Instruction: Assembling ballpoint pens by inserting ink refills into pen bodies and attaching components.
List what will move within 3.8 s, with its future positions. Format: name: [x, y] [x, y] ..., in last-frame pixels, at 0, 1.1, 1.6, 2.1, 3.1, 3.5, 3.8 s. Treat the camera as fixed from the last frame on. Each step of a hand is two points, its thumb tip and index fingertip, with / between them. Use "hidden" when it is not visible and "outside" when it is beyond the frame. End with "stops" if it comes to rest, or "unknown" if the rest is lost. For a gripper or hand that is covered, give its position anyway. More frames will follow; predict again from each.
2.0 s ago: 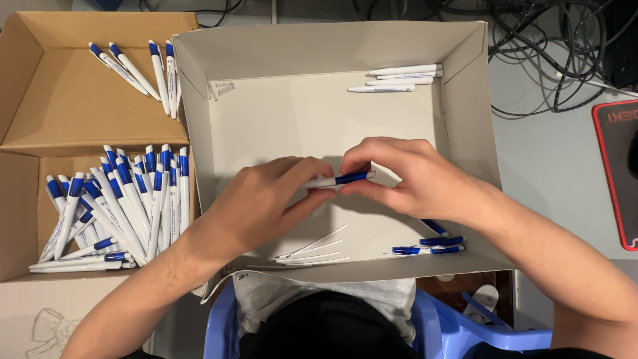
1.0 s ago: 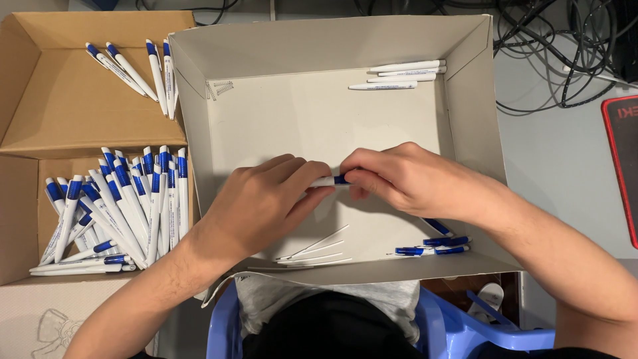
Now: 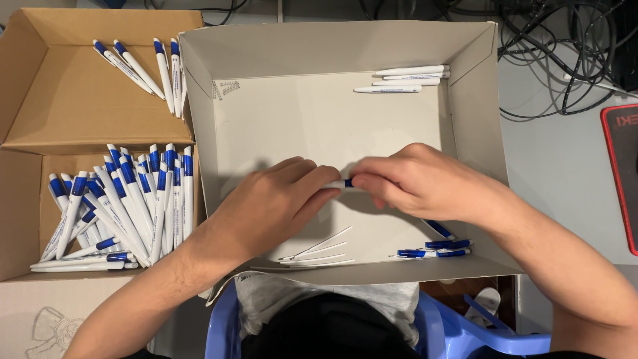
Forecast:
left hand: [334, 193]/[332, 181] [336, 201]/[339, 171] [331, 193]/[342, 172] [334, 197]/[329, 185] [336, 197]/[334, 184] [332, 197]/[339, 171] [331, 198]/[338, 182]
right hand: [361, 181]/[350, 188] [360, 181]/[353, 182] [360, 191]/[355, 178] [355, 200]/[358, 186] [357, 187]/[378, 194] [358, 186]/[367, 189] [358, 186]/[384, 197]

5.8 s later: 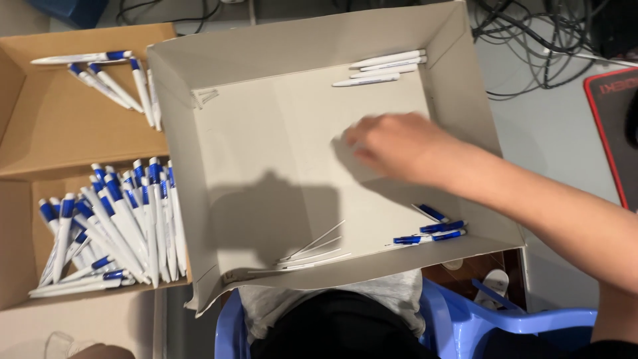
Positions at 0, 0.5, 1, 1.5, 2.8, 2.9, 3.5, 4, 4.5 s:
thin white ink refill: [318, 239] [318, 239] [317, 231] [323, 205] [352, 186] [353, 185] [359, 193] [381, 166] [400, 178]
small metal spring: hidden hidden hidden hidden [315, 180] [316, 181] hidden hidden [358, 176]
right hand: [359, 160]/[355, 150] [346, 210]/[341, 215] [350, 203]/[345, 216] [345, 216]/[349, 203] [385, 185]/[364, 179] [383, 186]/[364, 180] [380, 190]/[370, 189] [387, 177]/[381, 173] [385, 179]/[384, 181]

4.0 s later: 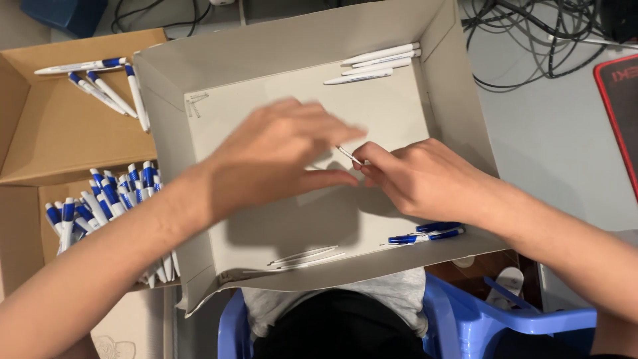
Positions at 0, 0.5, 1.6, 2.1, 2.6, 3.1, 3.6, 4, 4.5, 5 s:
thin white ink refill: [354, 160] [360, 171] [345, 158] [343, 171] hidden hidden hidden hidden hidden hidden
small metal spring: hidden [343, 171] [332, 160] hidden hidden hidden hidden hidden hidden hidden
white pen barrel: [359, 77] [362, 75] [289, 174] [303, 182] [311, 193] [269, 220] [254, 198] [261, 190] [232, 178] [244, 180]
blue pen top with clip: [412, 212] [412, 212] [412, 212] [412, 212] [417, 207] [420, 204] [372, 174] [278, 183] [251, 167] [254, 159]
left hand: [353, 166]/[356, 139] [334, 87]/[325, 84] [254, 188]/[253, 183] [266, 193]/[261, 195] [278, 205]/[284, 196] [257, 209]/[264, 204] [261, 206]/[272, 204] [267, 213]/[266, 189] [250, 186]/[247, 172] [239, 192]/[241, 175]
right hand: [375, 171]/[368, 167] [371, 173]/[369, 175] [369, 157]/[355, 153] [365, 174]/[340, 163] [361, 218]/[344, 183] [407, 216]/[429, 200] [355, 190]/[350, 182] [276, 197]/[272, 188] [279, 235]/[264, 228] [231, 254]/[240, 265]

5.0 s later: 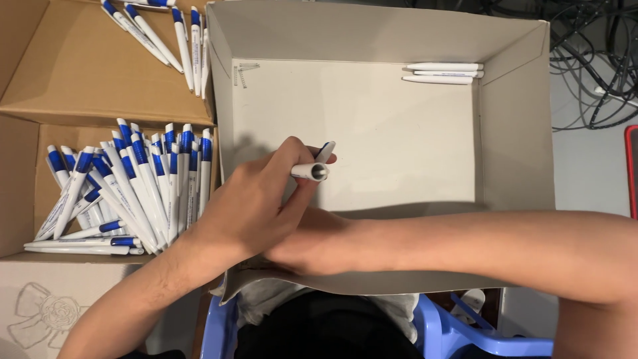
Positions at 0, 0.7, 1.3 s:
right hand: [265, 244]/[274, 257] [274, 248]/[286, 257] [410, 166]/[403, 166]

